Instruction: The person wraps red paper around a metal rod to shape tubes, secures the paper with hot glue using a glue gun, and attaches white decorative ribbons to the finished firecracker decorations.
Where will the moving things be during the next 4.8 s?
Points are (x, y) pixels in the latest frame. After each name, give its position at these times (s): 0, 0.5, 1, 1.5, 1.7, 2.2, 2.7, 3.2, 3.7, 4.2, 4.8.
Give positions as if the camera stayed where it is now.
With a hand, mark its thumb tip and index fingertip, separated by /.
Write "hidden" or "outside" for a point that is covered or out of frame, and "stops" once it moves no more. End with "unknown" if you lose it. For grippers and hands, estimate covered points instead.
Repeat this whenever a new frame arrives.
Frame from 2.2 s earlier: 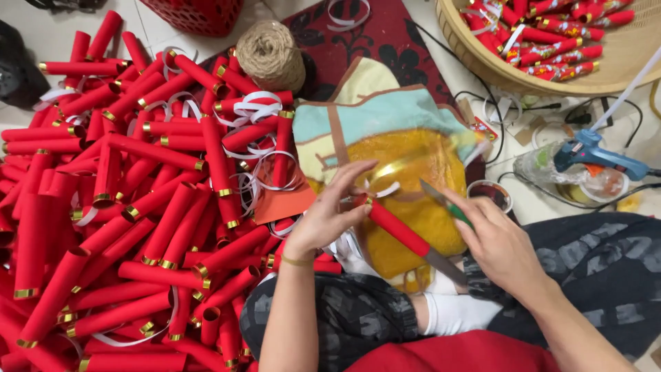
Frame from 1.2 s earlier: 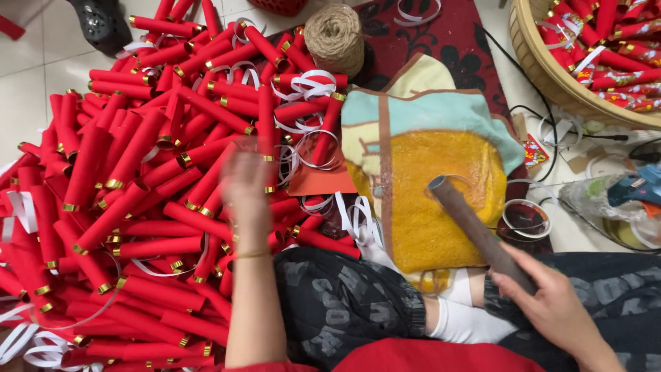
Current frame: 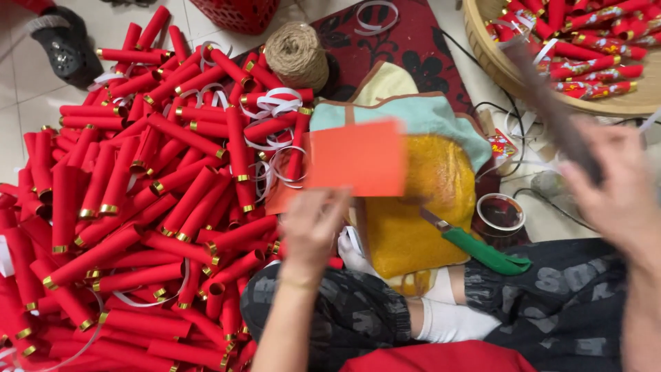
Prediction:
gray metal rod: (553, 112) (420, 186) (440, 179) (441, 185) (437, 183) (433, 188) (434, 192) (421, 186) (436, 182) (438, 180) (435, 174)
blue hot glue gun: (621, 180) (621, 180) (621, 180) (621, 180) (621, 180) (621, 180) (621, 180) (621, 180) (621, 180) (599, 164) (401, 174)
red paper sheet / tube: (356, 159) (401, 166) (408, 168) (402, 176) (400, 177) (401, 184) (402, 191) (401, 186) (398, 185) (403, 183) (385, 185)
left hand: (342, 196)/(347, 189) (400, 195)/(394, 197) (405, 175)/(408, 168) (400, 190)/(402, 183) (401, 195)/(400, 178) (381, 199)/(375, 185) (384, 207)/(374, 196) (383, 201)/(382, 184) (419, 218)/(404, 188) (422, 212)/(406, 185) (417, 206)/(403, 187)
right hand: (562, 169)/(574, 121) (453, 194)/(442, 179) (464, 179)/(457, 174) (459, 186)/(455, 177) (439, 190)/(439, 180) (419, 196)/(423, 179) (425, 206)/(425, 186) (421, 194)/(423, 180) (618, 198)/(647, 182) (575, 196)/(579, 168) (410, 184)/(401, 167)

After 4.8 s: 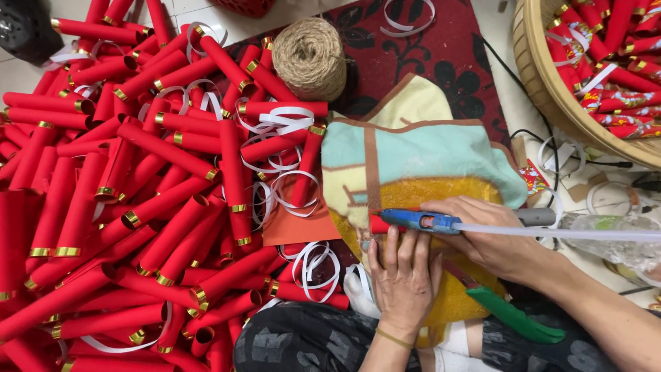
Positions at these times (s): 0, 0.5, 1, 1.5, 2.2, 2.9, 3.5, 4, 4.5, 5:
gray metal rod: (465, 219) (470, 220) (476, 224) (478, 236) (515, 245) (406, 290) (496, 328) (483, 344) (466, 323) (436, 316)
blue hot glue gun: (429, 222) (533, 228) (640, 235) outside outside stops
red paper sheet / tube: (403, 223) (426, 221) (432, 224) (433, 236) (478, 234) (384, 246) (507, 312) (484, 316) (468, 294) (449, 283)
gold ribbon with white backing: hidden hidden hidden hidden hidden hidden (536, 307) (534, 312) (538, 320) (511, 320)
left hand: (439, 253)/(426, 231) (443, 254)/(429, 228) (456, 258)/(436, 226) (448, 260)/(437, 229) (442, 255)/(405, 224) (376, 236)/(393, 215) (512, 335)/(516, 303) (498, 324)/(509, 296) (488, 305)/(484, 272) (463, 293)/(459, 246)
right hand: (438, 236)/(427, 210) (534, 247)/(528, 216) (635, 263)/(628, 246) outside (508, 256)/(501, 234) (503, 266)/(506, 259) (553, 325)/(542, 317) (528, 317)/(530, 295) (543, 317)/(533, 310) (515, 320)/(511, 318)

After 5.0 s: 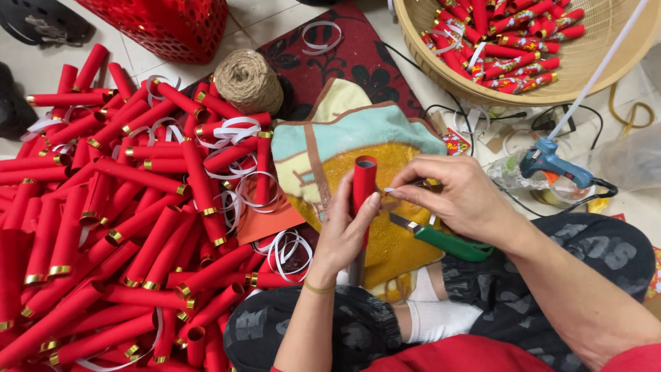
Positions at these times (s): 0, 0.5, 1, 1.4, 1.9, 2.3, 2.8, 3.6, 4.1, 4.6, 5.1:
gray metal rod: (360, 225) (358, 225) (351, 231) (370, 247) (374, 250) (374, 250) (371, 242) (398, 231) (408, 241) (405, 247) (398, 247)
green-handled knife: (439, 239) (439, 239) (439, 239) (439, 239) (439, 239) (439, 239) (439, 239) (439, 239) (439, 239) (433, 220) (399, 236)
red paper sheet / tube: (364, 196) (364, 200) (352, 211) (370, 231) (372, 234) (371, 231) (365, 224) (380, 214) (386, 227) (385, 235) (381, 236)
gold ribbon with white backing: (393, 191) (381, 186) (389, 190) (399, 193) (403, 189) (410, 189) (428, 194) (379, 152) (379, 162) (375, 173) (369, 174)
left hand: (373, 198)/(366, 168) (365, 196)/(366, 168) (357, 193)/(355, 177) (370, 213)/(375, 192) (365, 210)/(373, 191) (358, 202)/(371, 184) (343, 195)/(358, 178) (346, 184)/(346, 174) (359, 208)/(371, 195) (355, 222)/(368, 197) (355, 223)/(368, 198)
right hand: (394, 189)/(393, 191) (383, 183)/(382, 186) (406, 196)/(410, 194) (418, 191)/(421, 189) (421, 186)/(424, 186) (425, 192)/(427, 188) (476, 197)/(479, 196) (395, 136)/(403, 138) (398, 135)/(401, 118) (444, 238)/(424, 208) (411, 244)/(383, 227)

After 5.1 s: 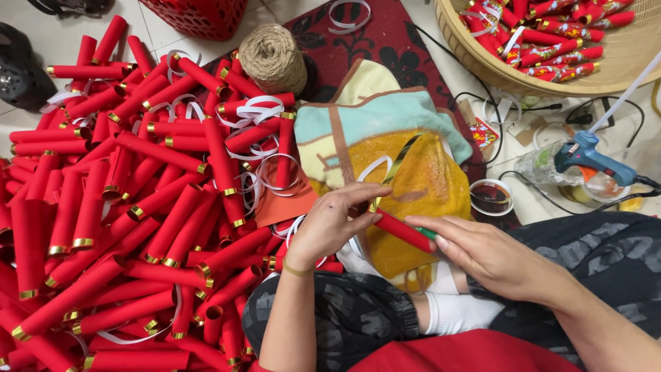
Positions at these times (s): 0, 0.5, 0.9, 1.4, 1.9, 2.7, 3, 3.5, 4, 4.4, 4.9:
gray metal rod: (421, 243) (423, 240) (385, 238) (366, 225) (532, 53) (399, 176) (397, 175) (405, 165) (413, 188) stops
green-handled knife: (426, 232) (421, 215) (462, 249) stops
red paper sheet / tube: (403, 230) (406, 229) (362, 217) (117, 234) (151, 221) stops
red paper sheet / tube: hidden hidden hidden (266, 211) (276, 201) (374, 160) (376, 158) (377, 160) (381, 185) (390, 189) (381, 187)
gold ribbon with white backing: (395, 165) (386, 155) (386, 155) (397, 204) (534, 112) (564, 148) stops
left hand: (376, 216)/(392, 190) (385, 221)/(390, 173) (338, 187)/(310, 158) (118, 244)/(133, 230) (268, 218)/(270, 218) (370, 195)/(367, 199) (370, 188)/(368, 187) (369, 172)/(367, 163) (362, 204)/(361, 188) (369, 201)/(366, 187) (388, 209)/(378, 185)
right hand: (437, 241)/(407, 221) (431, 222)/(406, 198) (418, 266)/(418, 227) (411, 248)/(406, 224) (519, 150)/(526, 121) (437, 179)/(428, 163) (433, 170)/(423, 164) (434, 150)/(439, 152) (405, 195)/(403, 180) (408, 194)/(407, 181) (552, 166)/(565, 154)

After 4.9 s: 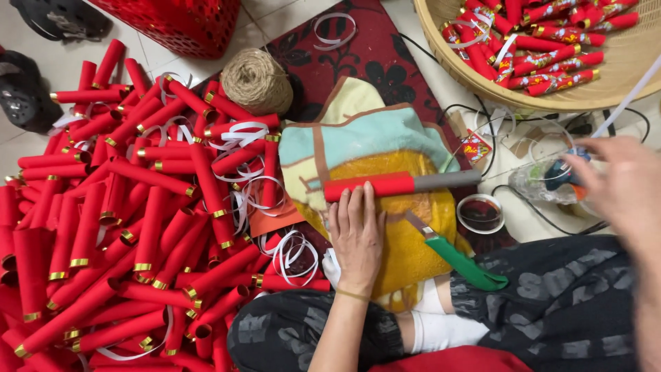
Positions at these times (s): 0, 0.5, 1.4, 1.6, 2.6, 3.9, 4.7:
gray metal rod: (405, 184) (406, 181) (409, 174) (408, 173) (413, 172) (405, 177) (459, 202)
blue hot glue gun: (571, 170) (493, 160) (364, 143) (352, 141) (453, 141) (621, 196) (621, 196)
red paper sheet / tube: (370, 187) (367, 185) (362, 181) (358, 181) (372, 174) (370, 182) (428, 198)
gold ribbon with white backing: (547, 153) (469, 142) (355, 127) (348, 126) (420, 120) (427, 103) (428, 104)
left hand: (380, 209)/(369, 185) (390, 210)/(374, 186) (392, 204)/(376, 183) (391, 203)/(376, 183) (392, 201)/(374, 181) (381, 198)/(373, 171) (381, 203)/(343, 176)

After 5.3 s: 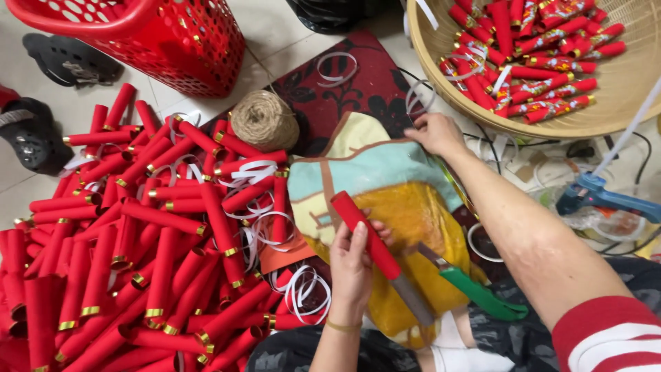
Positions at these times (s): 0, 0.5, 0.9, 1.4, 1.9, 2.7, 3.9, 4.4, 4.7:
gray metal rod: (386, 262) (381, 269) (356, 277) (368, 276) (367, 274) (366, 271) (362, 278) stops
red paper sheet / tube: (366, 235) (368, 241) (340, 245) (367, 248) (368, 240) (360, 245) (365, 250) stops
gold ribbon with white backing: (439, 160) (425, 245) (428, 248) (439, 245) (407, 242) (429, 246) (413, 261) (395, 258) (407, 254)
left hand: (362, 225)/(366, 210) (368, 238)/(380, 214) (348, 232)/(342, 224) (384, 241)/(377, 229) (387, 244)/(373, 222) (378, 243)/(367, 219) (372, 246)/(369, 208) (372, 245)/(368, 214) (370, 246)/(365, 218)
right hand: (411, 128)/(417, 123) (447, 250)/(438, 260) (467, 256)/(446, 259) (461, 243)/(441, 226) (409, 239)/(405, 238) (404, 240)/(400, 237) (391, 239)/(391, 239) (382, 241)/(386, 240) (399, 250)/(403, 248)

